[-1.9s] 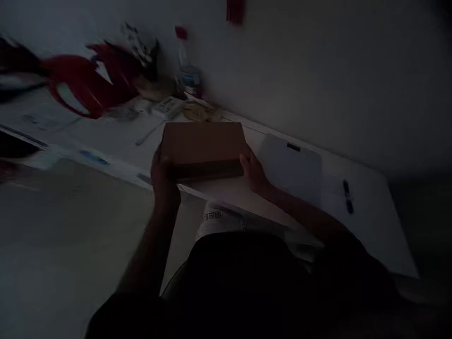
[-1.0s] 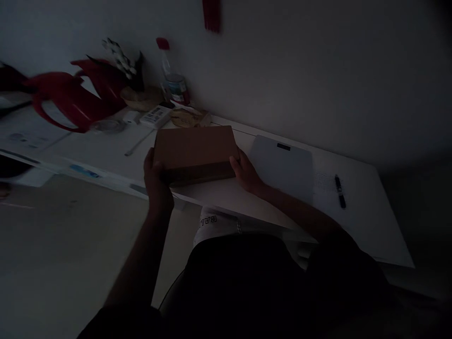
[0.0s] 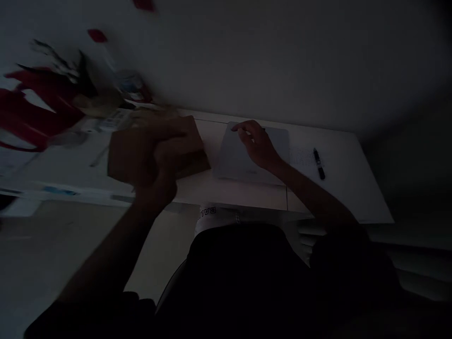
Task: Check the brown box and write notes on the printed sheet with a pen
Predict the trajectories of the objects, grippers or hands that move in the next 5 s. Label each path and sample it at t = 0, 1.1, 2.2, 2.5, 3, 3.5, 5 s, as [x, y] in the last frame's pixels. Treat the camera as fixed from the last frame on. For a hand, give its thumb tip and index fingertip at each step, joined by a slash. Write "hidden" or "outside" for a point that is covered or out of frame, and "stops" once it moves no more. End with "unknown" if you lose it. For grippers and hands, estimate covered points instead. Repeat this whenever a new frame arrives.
black pen: [319, 164] [319, 162] [347, 162] [340, 163] stops
left hand: [181, 150]/[179, 134] [309, 215]/[319, 208] [311, 211]/[316, 208] [310, 210]/[315, 208] stops
right hand: [239, 129]/[231, 132] [315, 161]/[320, 161] [334, 151]/[325, 157] [321, 154]/[321, 165] [319, 156]/[319, 165] stops

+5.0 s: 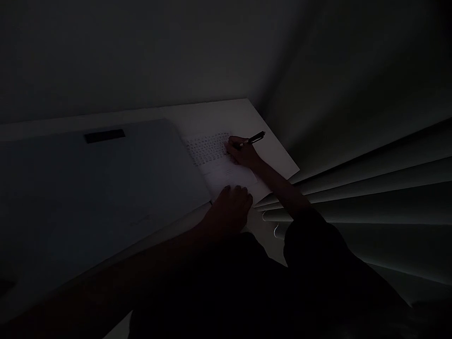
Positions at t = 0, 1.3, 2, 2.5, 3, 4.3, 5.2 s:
black pen: [246, 142] [247, 141] [249, 139] [243, 146] [236, 152] [224, 163] [224, 163]
right hand: [223, 143]/[233, 151] [222, 144]/[232, 152] [227, 141]/[236, 148] [235, 134]/[231, 132] [234, 140]/[223, 135] [118, 202]/[98, 204] unknown

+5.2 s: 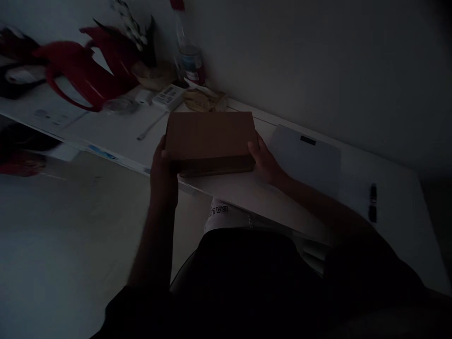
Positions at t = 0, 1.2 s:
left hand: [169, 149]/[170, 133] [169, 153]/[160, 129]

